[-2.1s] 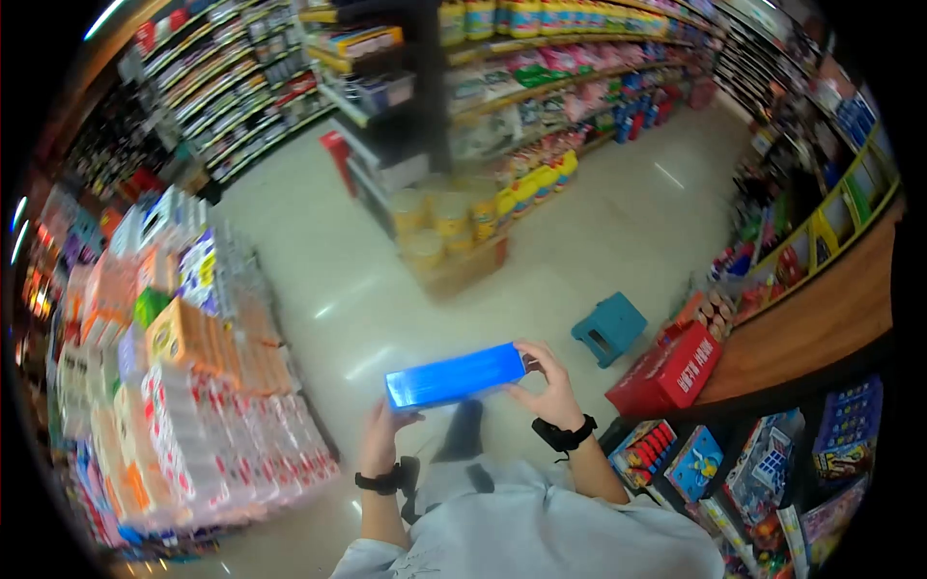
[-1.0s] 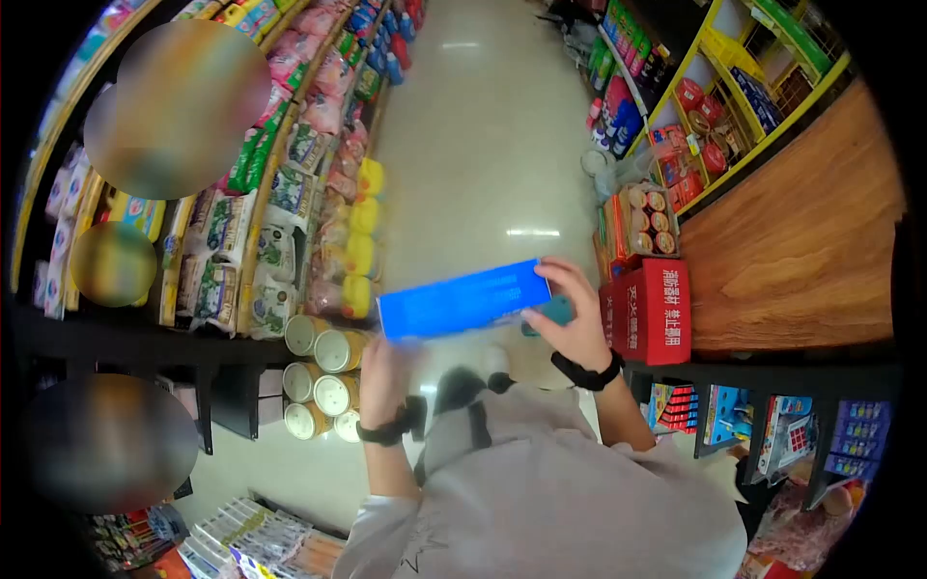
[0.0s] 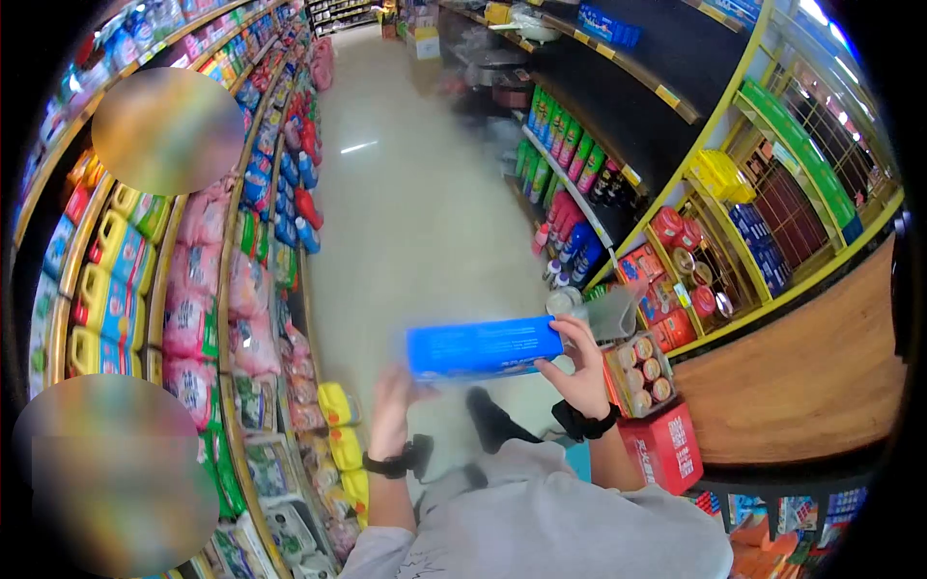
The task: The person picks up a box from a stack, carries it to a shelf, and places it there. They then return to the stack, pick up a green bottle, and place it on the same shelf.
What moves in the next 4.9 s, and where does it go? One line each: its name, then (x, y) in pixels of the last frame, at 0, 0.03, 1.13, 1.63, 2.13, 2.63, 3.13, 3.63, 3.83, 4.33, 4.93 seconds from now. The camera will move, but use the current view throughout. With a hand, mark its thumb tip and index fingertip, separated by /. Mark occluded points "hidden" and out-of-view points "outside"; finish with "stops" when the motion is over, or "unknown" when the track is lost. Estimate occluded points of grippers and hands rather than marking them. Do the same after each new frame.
blue mosquito repellent box: (484, 349) (483, 333) (512, 75) (544, 36) (577, 19) (596, 26) (597, 28) (597, 28) (597, 28) hidden hidden
left hand: (405, 370)/(418, 365) (405, 355)/(418, 351) (475, 62)/(480, 67) (520, 34)/(520, 36) (555, 11)/(556, 13) (575, 17)/(573, 18) (577, 16)/(575, 18) (558, 72)/(559, 78) (554, 113)/(552, 120) (561, 195)/(556, 204) (648, 356)/(642, 367)
right hand: (540, 363)/(550, 323) (538, 349)/(548, 308) (532, 71)/(546, 61) (561, 35)/(575, 29) (583, 17)/(593, 12) (600, 19)/(608, 18) (591, 15)/(599, 13) (548, 73)/(558, 72) (509, 117)/(522, 113) (478, 206)/(492, 212) (552, 398)/(579, 412)

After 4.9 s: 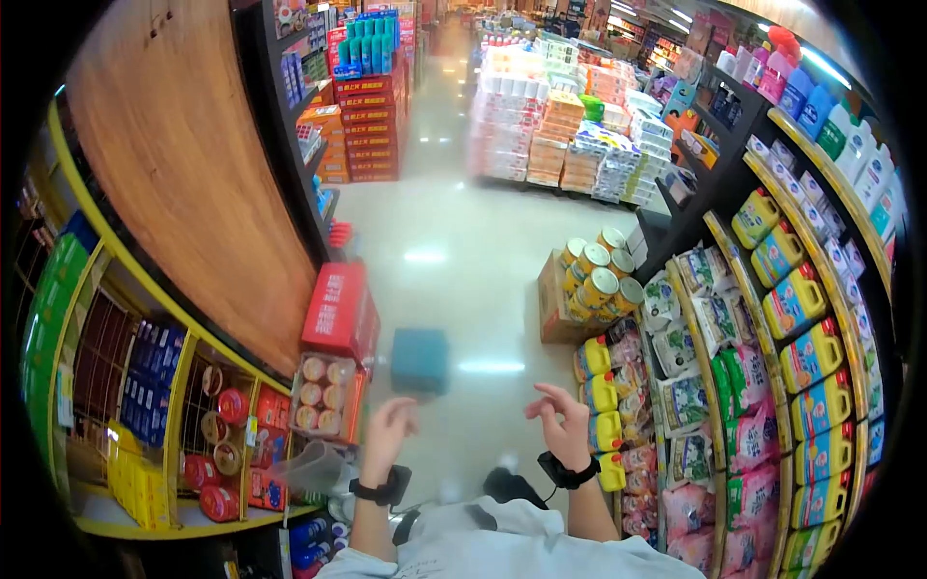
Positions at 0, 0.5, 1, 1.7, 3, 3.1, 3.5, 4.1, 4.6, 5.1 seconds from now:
left hand: (402, 408)/(413, 401) (464, 264)/(466, 263) (485, 187)/(489, 188) (442, 120)/(444, 123) (389, 79)/(389, 81) (381, 77)/(382, 79) (358, 76)/(359, 77) (334, 71)/(336, 73) stops
right hand: (549, 409)/(537, 388) (602, 259)/(596, 250) (582, 181)/(576, 174) (503, 109)/(498, 104) (438, 68)/(435, 67) (428, 65)/(425, 63) (392, 64)/(390, 63) (363, 58)/(363, 55) (354, 64)/(357, 60) (363, 63)/(366, 59)

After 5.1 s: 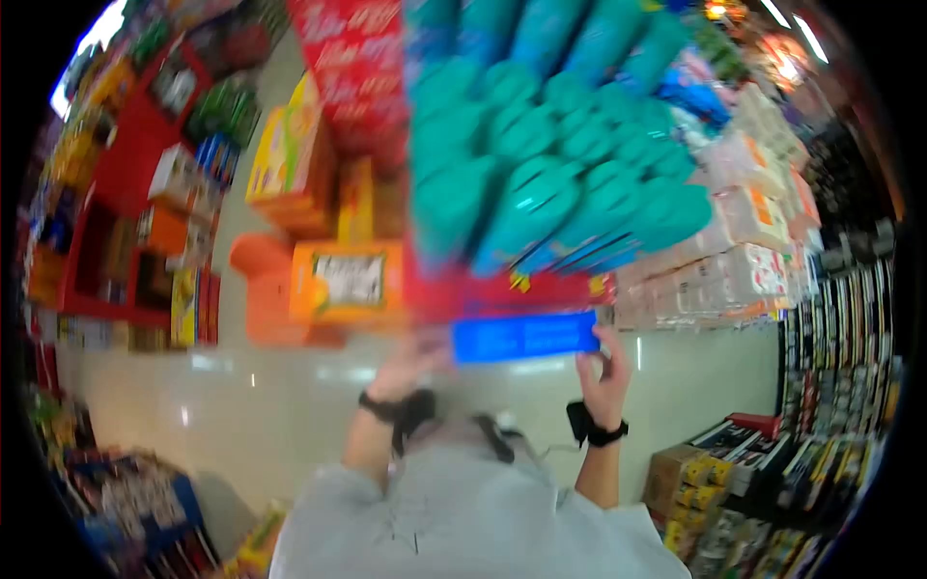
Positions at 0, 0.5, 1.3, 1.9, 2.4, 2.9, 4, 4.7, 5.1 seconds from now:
blue mosquito repellent box: (524, 337) (681, 407) (745, 480) (749, 529) (742, 562) outside outside hidden hidden
left hand: (447, 353)/(454, 342) (652, 405)/(646, 393) (756, 451)/(744, 450) (769, 504)/(759, 503) (759, 542)/(750, 545) outside outside outside unknown
right hand: (579, 356)/(594, 329) (706, 438)/(730, 423) (743, 507)/(754, 509) (743, 547)/(744, 555) outside outside outside unknown

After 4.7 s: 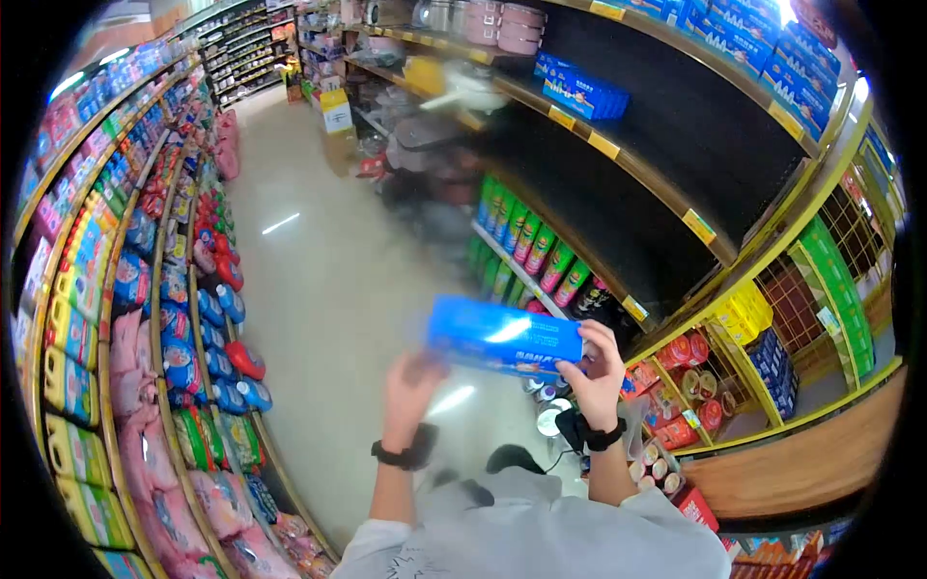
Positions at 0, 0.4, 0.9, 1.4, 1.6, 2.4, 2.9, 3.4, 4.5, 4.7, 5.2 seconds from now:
blue mosquito repellent box: (504, 337) (533, 162) (557, 72) (557, 71) (559, 76) (588, 52) (605, 64) (605, 65) (612, 65) (612, 65) hidden
left hand: (437, 364)/(435, 354) (481, 220)/(468, 190) (515, 106)/(517, 83) (529, 87)/(533, 79) (531, 85)/(535, 80) (557, 48)/(555, 53) (575, 54)/(579, 59) (575, 49)/(580, 54) (529, 295)/(524, 301) (533, 367)/(524, 371) (607, 524)/(601, 523)
right hand: (559, 368)/(578, 330) (571, 212)/(588, 188) (583, 108)/(599, 97) (576, 92)/(591, 82) (578, 92)/(593, 85) (607, 54)/(626, 55) (629, 67)/(644, 69) (625, 62)/(639, 67) (490, 396)/(494, 399) (485, 408)/(488, 414) outside/(523, 576)

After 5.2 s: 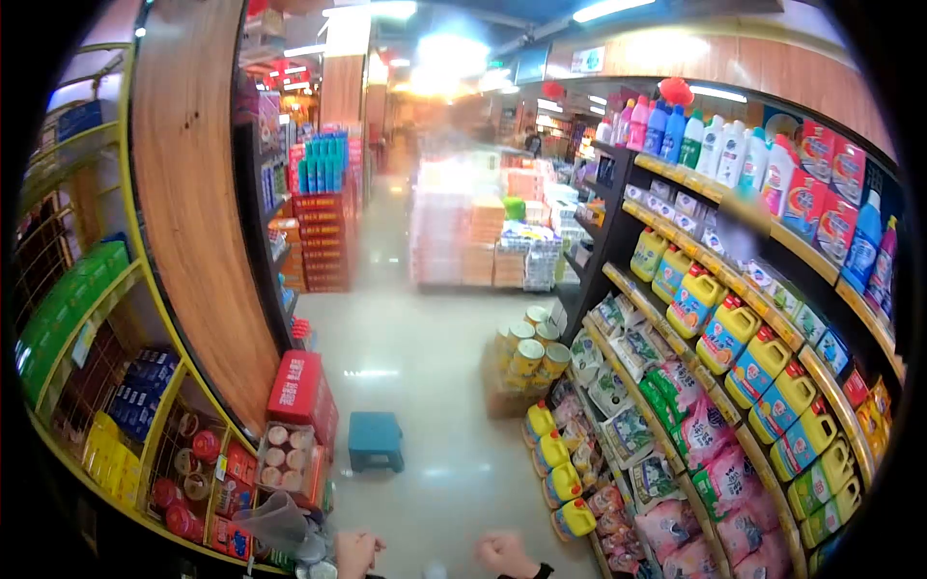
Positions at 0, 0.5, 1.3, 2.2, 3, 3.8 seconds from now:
left hand: (379, 539)/(382, 544) (431, 436)/(439, 440) (456, 315)/(467, 316) (390, 264)/(395, 265) (373, 220)/(376, 220) (346, 201)/(348, 201)
right hand: (484, 544)/(480, 547) (495, 430)/(491, 427) (493, 326)/(486, 323) (442, 253)/(437, 253) (408, 217)/(404, 217) (378, 195)/(377, 196)

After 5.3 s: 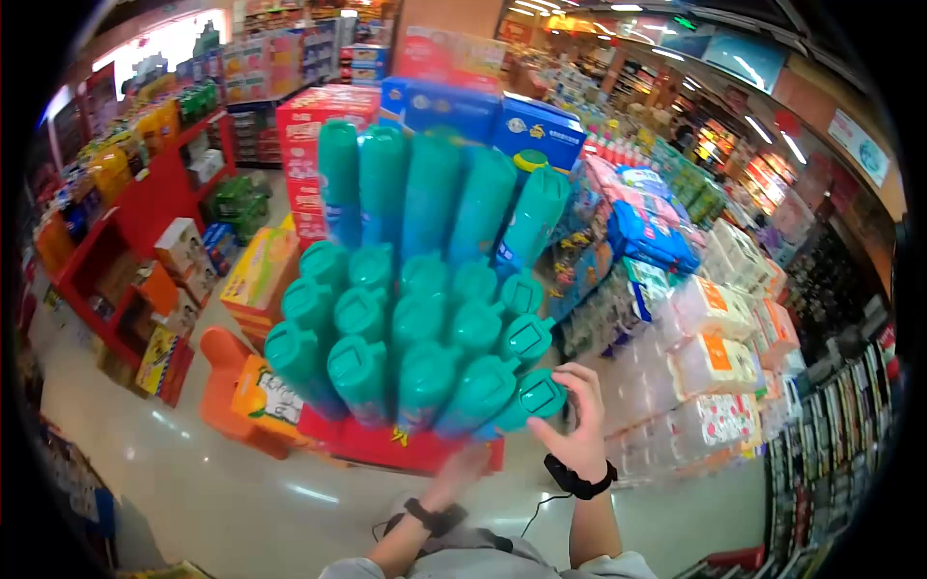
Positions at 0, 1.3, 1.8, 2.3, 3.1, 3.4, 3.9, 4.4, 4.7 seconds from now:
green and blue spray bottle: (527, 404) outside outside hidden hidden hidden hidden hidden hidden
left hand: (486, 459)/(492, 448) outside outside unknown
right hand: (534, 418)/(555, 377) outside unknown

